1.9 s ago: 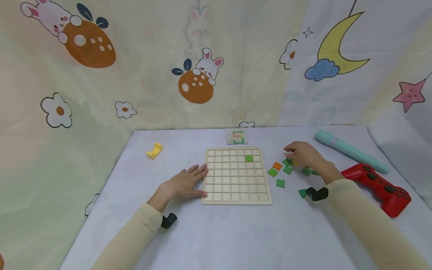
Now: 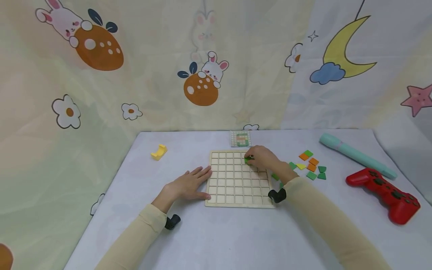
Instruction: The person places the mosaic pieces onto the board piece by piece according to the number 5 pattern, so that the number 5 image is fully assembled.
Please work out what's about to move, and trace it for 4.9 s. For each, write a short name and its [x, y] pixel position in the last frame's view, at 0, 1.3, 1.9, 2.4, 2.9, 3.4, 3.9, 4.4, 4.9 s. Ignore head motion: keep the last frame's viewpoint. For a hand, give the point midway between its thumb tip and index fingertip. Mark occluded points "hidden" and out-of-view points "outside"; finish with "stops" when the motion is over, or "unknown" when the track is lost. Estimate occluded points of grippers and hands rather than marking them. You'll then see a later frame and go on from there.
light green square tile: [308, 154] [308, 154] [308, 154] [307, 151] [307, 151] [275, 148] [238, 159] stops
right hand: [247, 161] [285, 155] [313, 156] [309, 153] [310, 151] [277, 149] [239, 161] [238, 162] [255, 158]

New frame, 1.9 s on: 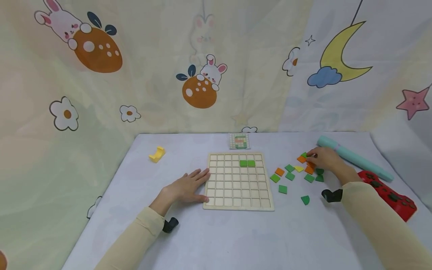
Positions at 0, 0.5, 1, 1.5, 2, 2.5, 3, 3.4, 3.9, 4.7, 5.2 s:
light green square tile: [305, 154] [304, 154] [305, 153] [273, 151] [236, 161] stops
dark green quarter-circle tile: [319, 178] [319, 178] [319, 178] [319, 178] [319, 178] [319, 178] [319, 178] [319, 178] [319, 178] [318, 174] [275, 159]
right hand: [310, 159] [307, 156] [308, 154] [275, 152] [237, 164] [236, 165] [253, 160] [302, 161] [323, 174] [318, 178] [275, 163]

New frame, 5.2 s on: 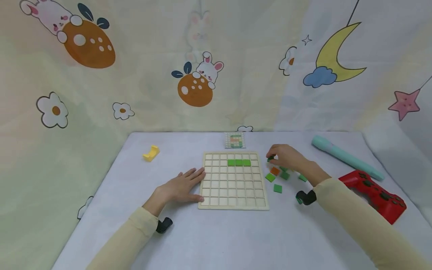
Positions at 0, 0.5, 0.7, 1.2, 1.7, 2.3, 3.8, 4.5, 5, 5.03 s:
dark green quarter-circle tile: [271, 158] [225, 161] stops
orange square tile: [296, 158] [296, 158] [296, 158] [296, 158] [296, 158] hidden [232, 163] [222, 168] stops
right hand: [270, 162] [225, 164] [222, 165] [222, 166] [233, 161] [294, 155] [231, 167] [220, 171] stops

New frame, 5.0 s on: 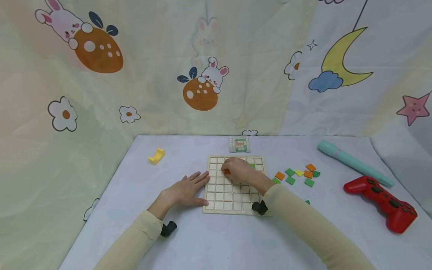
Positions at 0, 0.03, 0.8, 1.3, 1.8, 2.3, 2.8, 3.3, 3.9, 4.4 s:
orange square tile: [279, 176] [279, 176] [280, 175] [280, 174] [269, 170] [232, 175] [226, 179] stops
right hand: [225, 175] [225, 175] [274, 172] [279, 176] [267, 173] [230, 179] [226, 182] [226, 183] [227, 183] [248, 175]

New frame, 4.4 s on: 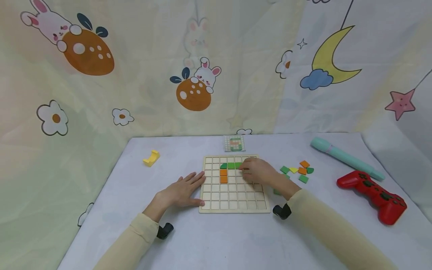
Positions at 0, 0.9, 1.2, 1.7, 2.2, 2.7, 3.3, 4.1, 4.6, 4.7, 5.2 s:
orange square tile: [302, 170] [302, 170] [302, 170] [302, 169] [295, 163] [244, 173] [231, 178] stops
right hand: [243, 174] [303, 171] [301, 171] [302, 171] [293, 167] [244, 178] [230, 182] [230, 183] [259, 172] [273, 168] [305, 164]

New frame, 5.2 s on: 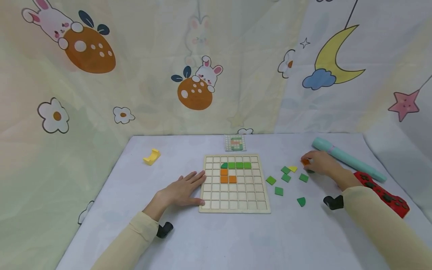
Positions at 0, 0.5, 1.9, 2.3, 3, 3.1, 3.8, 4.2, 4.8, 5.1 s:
orange square tile: [305, 162] [304, 162] [241, 178] stops
yellow mosaic tile: [293, 169] [293, 169] [293, 169] [293, 169] [293, 169] [293, 169] [294, 168] [294, 165] [258, 174] [250, 178]
right hand: [306, 165] [306, 165] [241, 183] [241, 182] [289, 168] [294, 169] [293, 171] [292, 168] [258, 178] [250, 181]

